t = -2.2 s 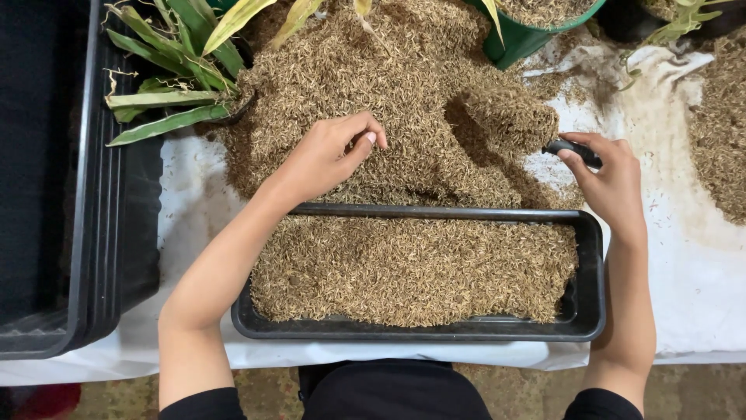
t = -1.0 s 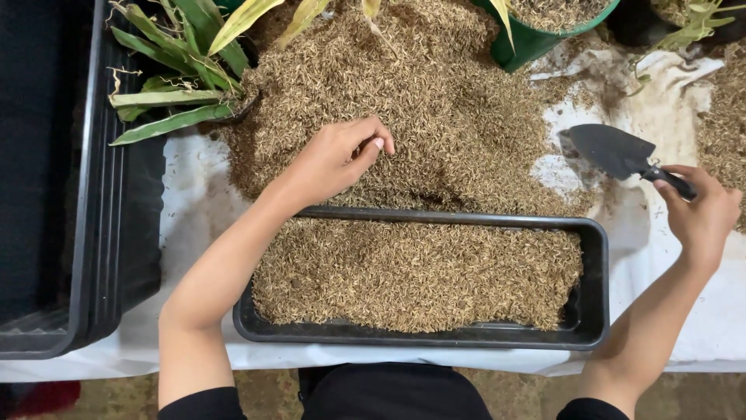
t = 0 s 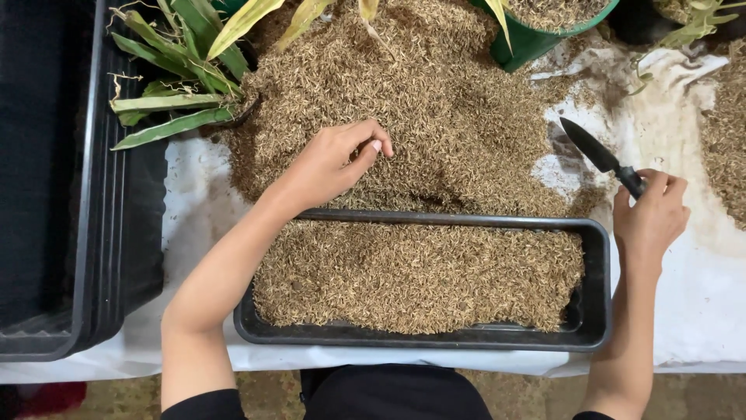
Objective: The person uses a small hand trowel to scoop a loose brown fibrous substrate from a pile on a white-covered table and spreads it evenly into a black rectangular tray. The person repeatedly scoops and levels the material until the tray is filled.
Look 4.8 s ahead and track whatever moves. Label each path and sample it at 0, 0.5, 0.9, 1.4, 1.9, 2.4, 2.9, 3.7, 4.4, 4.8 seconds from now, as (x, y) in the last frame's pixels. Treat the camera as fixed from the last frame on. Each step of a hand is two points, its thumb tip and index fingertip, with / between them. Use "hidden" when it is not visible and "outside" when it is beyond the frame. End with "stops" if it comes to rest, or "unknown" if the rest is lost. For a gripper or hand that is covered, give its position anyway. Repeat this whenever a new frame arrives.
black hand trowel: (603, 157) (606, 141) (608, 135) (593, 137) (596, 134) (609, 127) (601, 133) (527, 130) (518, 136) (517, 129)
right hand: (627, 189)/(644, 173) (606, 180)/(626, 175) (610, 173)/(632, 167) (601, 172)/(621, 167) (605, 169)/(625, 164) (611, 165)/(630, 159) (613, 171)/(625, 165) (535, 150)/(533, 147) (522, 149)/(518, 151) (541, 144)/(535, 150)

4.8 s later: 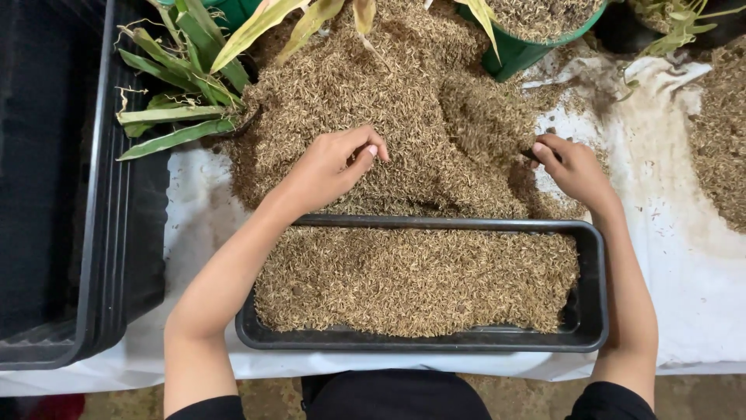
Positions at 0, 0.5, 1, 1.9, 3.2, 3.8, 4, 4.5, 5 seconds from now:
black hand trowel: (511, 135) (526, 134) (540, 152) (532, 263) (630, 307) (573, 311) (550, 303) (454, 259) (424, 246)
right hand: (534, 149)/(529, 155) (554, 141)/(550, 164) (568, 162)/(561, 182) (580, 294)/(576, 261) (683, 321)/(674, 291) (638, 320)/(614, 285) (604, 312)/(580, 276) (505, 271)/(497, 245) (469, 263)/(464, 237)

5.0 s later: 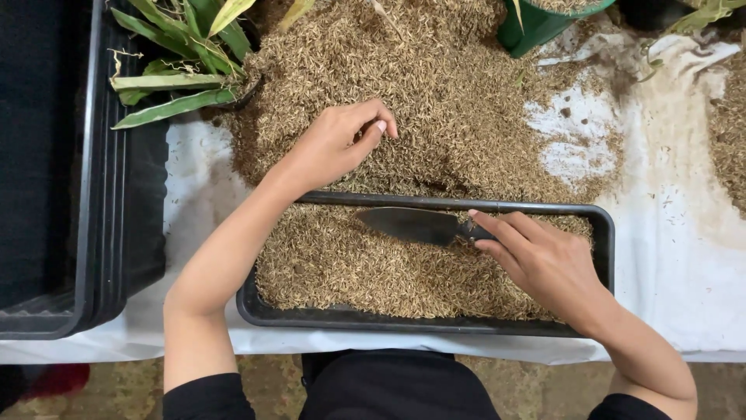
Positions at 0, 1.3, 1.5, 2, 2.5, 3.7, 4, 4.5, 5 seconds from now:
black hand trowel: (431, 228) (612, 242) (571, 226) (356, 220) (613, 244) (540, 136) (557, 126) (424, 195) (346, 210)
left hand: (378, 133)/(391, 139) (375, 129)/(389, 135) (370, 121)/(385, 130) (347, 92)/(364, 98) (365, 105)/(381, 113) (362, 100)/(375, 105) (361, 100)/(376, 106) stops
right hand: (478, 247)/(473, 220) (642, 285)/(657, 255) (583, 285)/(605, 249) (405, 253)/(408, 216) (619, 302)/(629, 276) (569, 155)/(567, 147) (594, 144)/(591, 136) (477, 203)/(469, 184) (389, 227)/(392, 198)

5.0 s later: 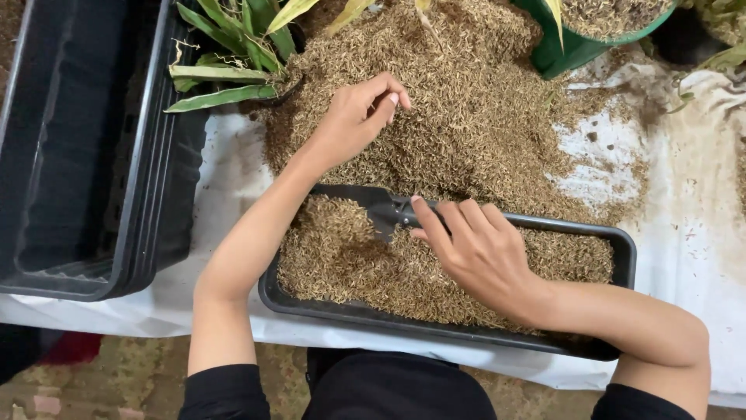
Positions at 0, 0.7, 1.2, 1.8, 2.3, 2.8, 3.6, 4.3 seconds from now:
black hand trowel: (375, 207) (369, 251) (408, 267) (440, 266) (408, 262) (464, 261) (639, 183) (576, 137)
left hand: (395, 100)/(408, 108) (400, 112)/(413, 118) stops
right hand: (415, 226)/(421, 198) (418, 265)/(419, 241) (462, 282)/(458, 252) (487, 272)/(485, 254) (462, 270)/(459, 257) (520, 290)/(511, 267) (675, 204)/(681, 191) (610, 154)/(607, 144)

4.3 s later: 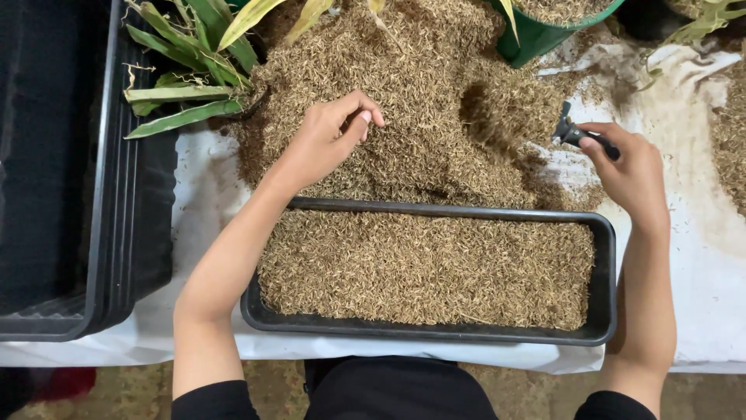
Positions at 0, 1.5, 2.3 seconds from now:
black hand trowel: (548, 125) (622, 287) (528, 137)
left hand: (368, 119)/(381, 126) (364, 125)/(379, 131) (259, 198)/(275, 198)
right hand: (582, 140)/(579, 129) (695, 304)/(687, 286) (558, 148)/(555, 138)

